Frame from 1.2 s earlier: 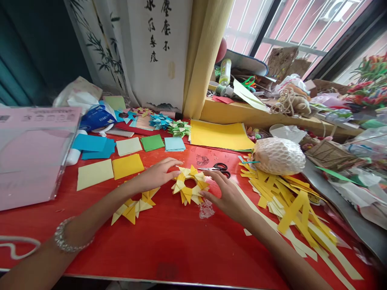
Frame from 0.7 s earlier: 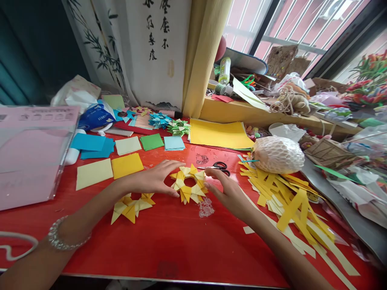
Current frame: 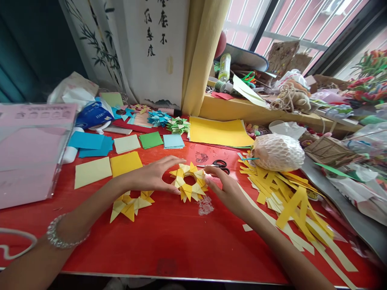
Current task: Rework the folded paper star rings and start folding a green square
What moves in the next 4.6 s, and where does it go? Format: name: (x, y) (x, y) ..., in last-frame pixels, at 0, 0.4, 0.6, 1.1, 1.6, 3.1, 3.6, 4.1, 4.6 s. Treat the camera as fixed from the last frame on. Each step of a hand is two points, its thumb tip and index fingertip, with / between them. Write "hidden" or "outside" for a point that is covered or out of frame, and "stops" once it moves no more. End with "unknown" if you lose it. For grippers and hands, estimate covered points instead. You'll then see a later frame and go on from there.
left hand: (180, 192)/(188, 162) (185, 201)/(189, 167) (185, 202)/(189, 168) (187, 191)/(193, 162) (180, 164)/(182, 161) (180, 166)/(179, 166) (184, 197)/(194, 184) (188, 197)/(193, 189) (188, 192)/(193, 189)
right hand: (208, 180)/(204, 171) (208, 178)/(205, 169) (207, 179)/(204, 170) (210, 176)/(209, 165) (208, 180)/(206, 169) (215, 171)/(212, 168) (212, 173)/(209, 173) stops

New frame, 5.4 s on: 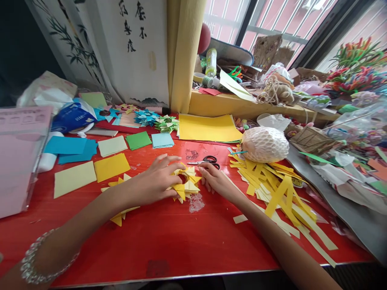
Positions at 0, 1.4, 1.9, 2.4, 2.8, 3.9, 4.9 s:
yellow and cream paper star ring: (122, 200) (122, 200) (122, 200) (118, 201) (118, 192) (181, 180) (179, 183)
left hand: (179, 192)/(181, 187) (178, 200)/(182, 188) (136, 176)/(136, 169) (108, 195)/(120, 194) (105, 181)/(119, 182) (173, 166)/(167, 171) (170, 173)/(158, 178)
right hand: (201, 168)/(197, 169) (200, 169)/(197, 169) (200, 170)/(197, 170) (200, 170)/(196, 170) (203, 165)/(200, 167) (200, 170)/(201, 176) (198, 170)/(199, 174)

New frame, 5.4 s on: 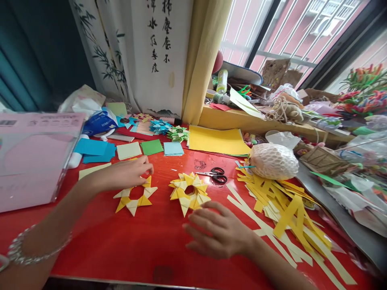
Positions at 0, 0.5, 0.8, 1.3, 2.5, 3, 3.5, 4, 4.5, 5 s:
yellow and cream paper star ring: (136, 193) (160, 201) (180, 207) (205, 181) (195, 200) (194, 192) (192, 192) (191, 193) (190, 192) (188, 192)
right hand: (191, 246)/(186, 228) (194, 257)/(186, 237) (218, 197)/(202, 195) (219, 178)/(212, 182) (207, 188)/(210, 196) (210, 182)/(211, 189) (208, 182)/(209, 187) (207, 184)/(208, 186) (210, 183)/(212, 176) (185, 230)/(185, 190)

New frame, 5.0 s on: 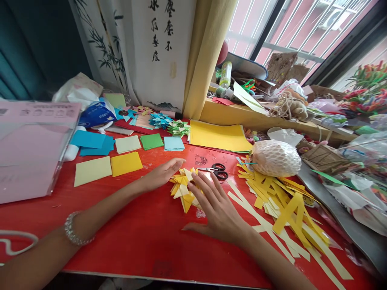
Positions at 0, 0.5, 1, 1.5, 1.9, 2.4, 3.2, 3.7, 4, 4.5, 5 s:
left hand: (182, 162)/(188, 162) (184, 164)/(192, 169) (181, 161)/(188, 167) (182, 163)/(195, 170) (184, 165)/(197, 173) (179, 160)/(186, 167) (179, 159)/(185, 166) (178, 158)/(183, 166) (176, 157)/(182, 166) (182, 170)/(185, 174) (177, 172)/(181, 175)
right hand: (185, 225)/(187, 185) (186, 213)/(186, 181) (196, 238)/(196, 200) (179, 250)/(190, 250) (183, 243)/(194, 244) (208, 191)/(206, 195) (186, 201)/(188, 191) (193, 201)/(186, 196) (198, 204)/(189, 204) (201, 203)/(192, 205) (204, 206)/(199, 183)

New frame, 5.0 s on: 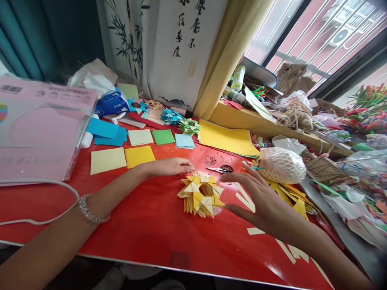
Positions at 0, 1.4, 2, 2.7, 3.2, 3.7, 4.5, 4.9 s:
left hand: (196, 169)/(197, 173) (193, 194)/(201, 174) (190, 201)/(200, 173) (192, 195)/(200, 174) (208, 223)/(229, 191) (193, 209)/(228, 194) (200, 208)/(226, 191) (200, 205)/(224, 192)
right hand: (227, 204)/(222, 182) (212, 218)/(221, 177) (212, 219)/(221, 178) (214, 216)/(222, 178) (238, 203)/(242, 175) (243, 207)/(250, 178) stops

